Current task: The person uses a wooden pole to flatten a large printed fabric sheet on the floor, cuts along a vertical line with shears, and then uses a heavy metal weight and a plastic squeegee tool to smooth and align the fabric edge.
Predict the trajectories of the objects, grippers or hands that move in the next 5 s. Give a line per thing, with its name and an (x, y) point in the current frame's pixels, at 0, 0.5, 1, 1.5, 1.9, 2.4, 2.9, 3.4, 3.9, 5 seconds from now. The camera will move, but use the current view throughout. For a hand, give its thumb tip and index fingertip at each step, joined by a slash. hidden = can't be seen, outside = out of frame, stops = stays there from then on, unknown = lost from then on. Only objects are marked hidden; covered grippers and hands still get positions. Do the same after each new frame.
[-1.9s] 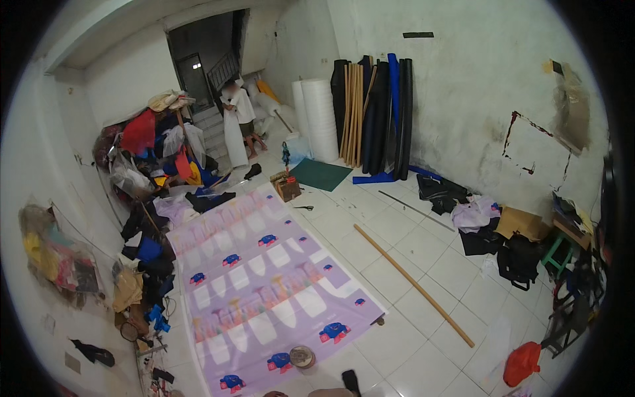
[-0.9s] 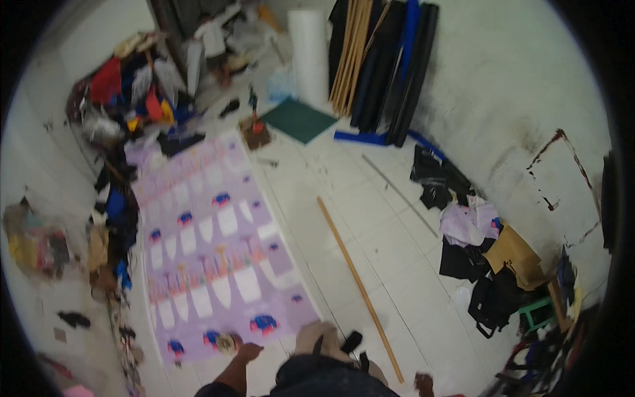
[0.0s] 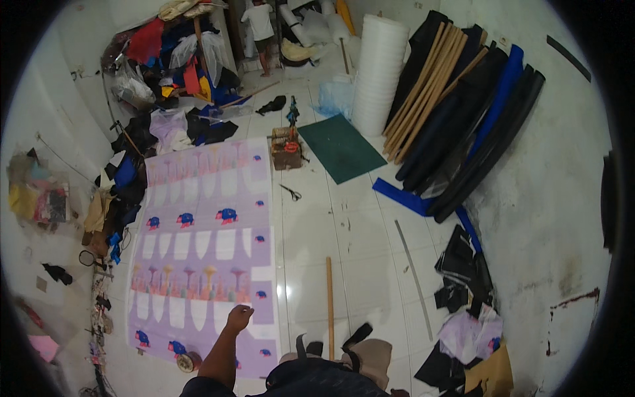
purple printed fabric sheet: (201, 243) (201, 243) (201, 243) (201, 243) (201, 243) (201, 243) (234, 240) (237, 240) (236, 240) (227, 236)
left hand: (254, 310)/(251, 311) (298, 327)/(297, 327) (262, 245)/(263, 250) (287, 214)/(287, 222) (344, 198)/(347, 202) (289, 225)/(283, 228) (287, 240)/(276, 243) (275, 282)/(270, 289) (279, 283)/(273, 295) (283, 276)/(274, 285)
right hand: (391, 389)/(391, 391) (444, 269)/(444, 273) (366, 206)/(370, 206) (324, 168)/(327, 169) (340, 152)/(346, 154) (284, 187)/(286, 188) (271, 181)/(277, 183) (271, 183)/(275, 183) (278, 188)/(282, 187) (277, 186)/(281, 185)

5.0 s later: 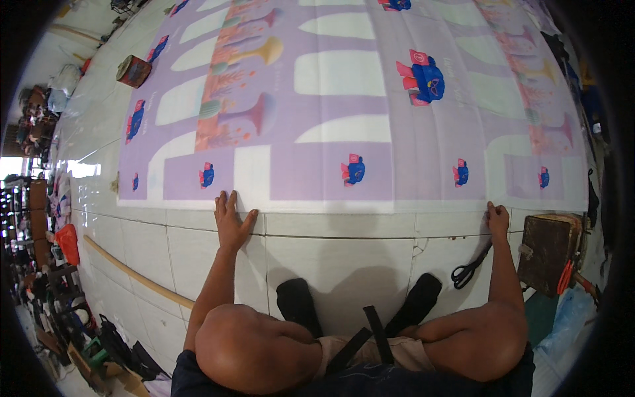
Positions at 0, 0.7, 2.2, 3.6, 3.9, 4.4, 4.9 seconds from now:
long wooden pole: (151, 285) (151, 285) (151, 285) (229, 124) (229, 121) (251, 103) (251, 103)
purple printed fabric sheet: (377, 79) (355, 36) stops
left hand: (256, 212)/(233, 193) (251, 212)/(234, 194) (203, 237)/(188, 233) (309, 183)/(299, 183) (312, 183)/(305, 184) (232, 167)/(209, 160) unknown
right hand: (490, 201)/(491, 212) (437, 218)/(444, 196) (417, 230)/(421, 205) (411, 222)/(419, 198) (411, 221)/(419, 200) (412, 214)/(420, 199) (393, 207)/(404, 183)

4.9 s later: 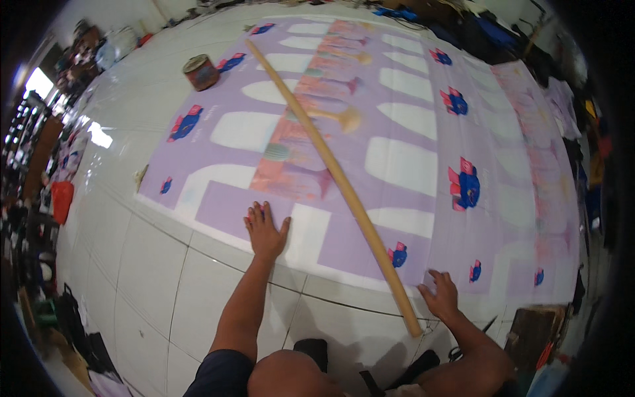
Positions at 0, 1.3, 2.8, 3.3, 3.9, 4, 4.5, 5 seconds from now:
long wooden pole: (333, 167) (407, 115) (469, 158) (491, 165) (335, 198) (341, 194) (454, 180) (492, 175)
right hand: (416, 292)/(429, 273) (456, 189)/(462, 179) (486, 271)/(496, 260) (485, 254)/(492, 245) (421, 327)/(427, 310) (420, 327)/(427, 310) (452, 311)/(464, 297) (478, 291)/(489, 280)

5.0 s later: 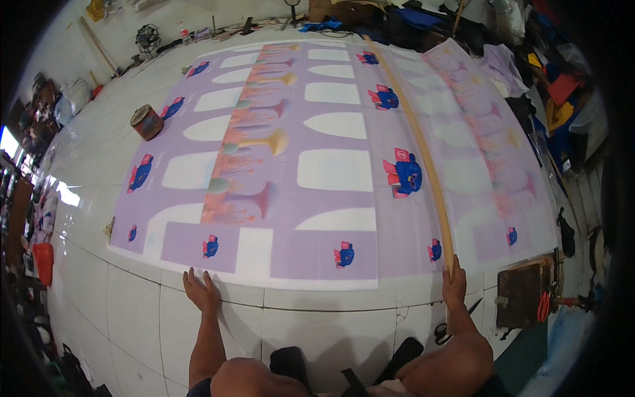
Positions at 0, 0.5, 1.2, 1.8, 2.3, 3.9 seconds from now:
long wooden pole: (425, 154) (264, 144) (324, 139) (393, 168) (285, 199) (150, 316)
left hand: (207, 273)/(193, 268) (216, 276)/(199, 271) (208, 280)/(192, 273) (203, 277)/(187, 272) (241, 258)/(225, 243) (206, 331)/(189, 328)
right hand: (448, 267)/(458, 254) (348, 206)/(348, 187) (370, 205)/(376, 189) (417, 240)/(427, 226) (304, 256)/(313, 237) (253, 367)/(244, 347)

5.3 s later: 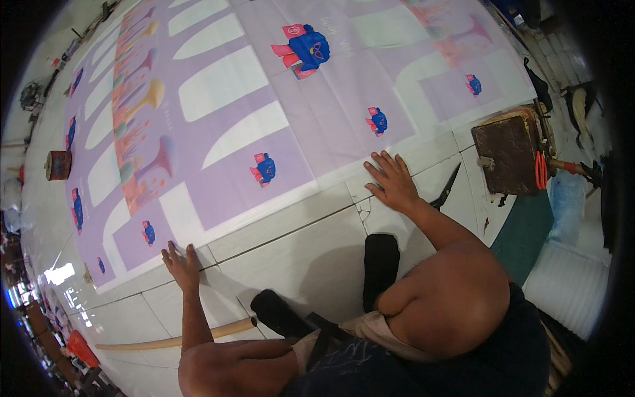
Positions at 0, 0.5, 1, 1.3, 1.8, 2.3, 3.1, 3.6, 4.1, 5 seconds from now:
left hand: (190, 247)/(168, 242) (189, 251)/(166, 247) (176, 275)/(172, 273) (249, 278)/(243, 272) (262, 271)/(256, 272) (56, 149)/(65, 145) (159, 171)/(156, 168) (156, 186)/(153, 185) (150, 222)/(143, 216) (175, 194)/(169, 182)
right hand: (370, 186)/(368, 163) (369, 185)/(369, 163) (365, 208)/(359, 189) (357, 277)/(361, 268) (348, 203)/(363, 198) (199, 28)/(220, 21) (314, 65)/(323, 59) (307, 74)/(309, 63) (289, 58)/(309, 52) (415, 222)/(423, 227)

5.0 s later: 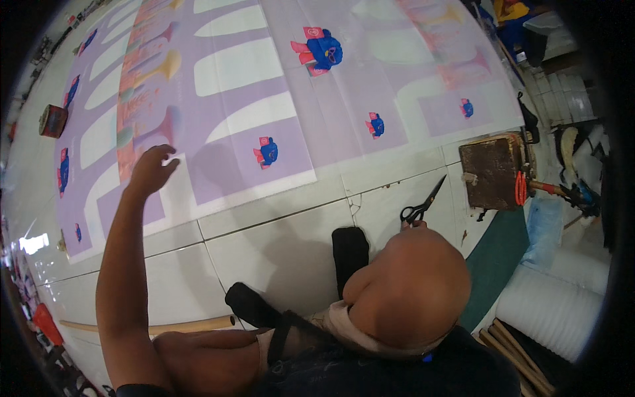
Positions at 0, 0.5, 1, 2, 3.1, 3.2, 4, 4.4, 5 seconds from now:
black shears: (423, 204) (423, 208) (350, 226) (336, 216) (328, 204) (329, 204) (322, 195) (320, 188) (320, 177)
purple printed fabric sheet: (276, 60) (276, 60) (276, 60) (276, 60) (290, 69) (291, 68) (291, 60) stops
left hand: (176, 164)/(172, 152) (311, 194)/(307, 173) (306, 186)/(305, 180) (307, 190)/(304, 175) (308, 183)/(308, 180) (310, 182)/(311, 179) (308, 185)/(309, 182) (307, 186)/(308, 182) (307, 197)/(307, 184)
right hand: (400, 225)/(407, 231) (412, 221)/(419, 223) (359, 262)/(367, 261) (335, 249)/(337, 252) (323, 233)/(332, 244) (323, 234)/(333, 243) (314, 224)/(324, 233) (314, 220)/(324, 227) (313, 207)/(323, 217)

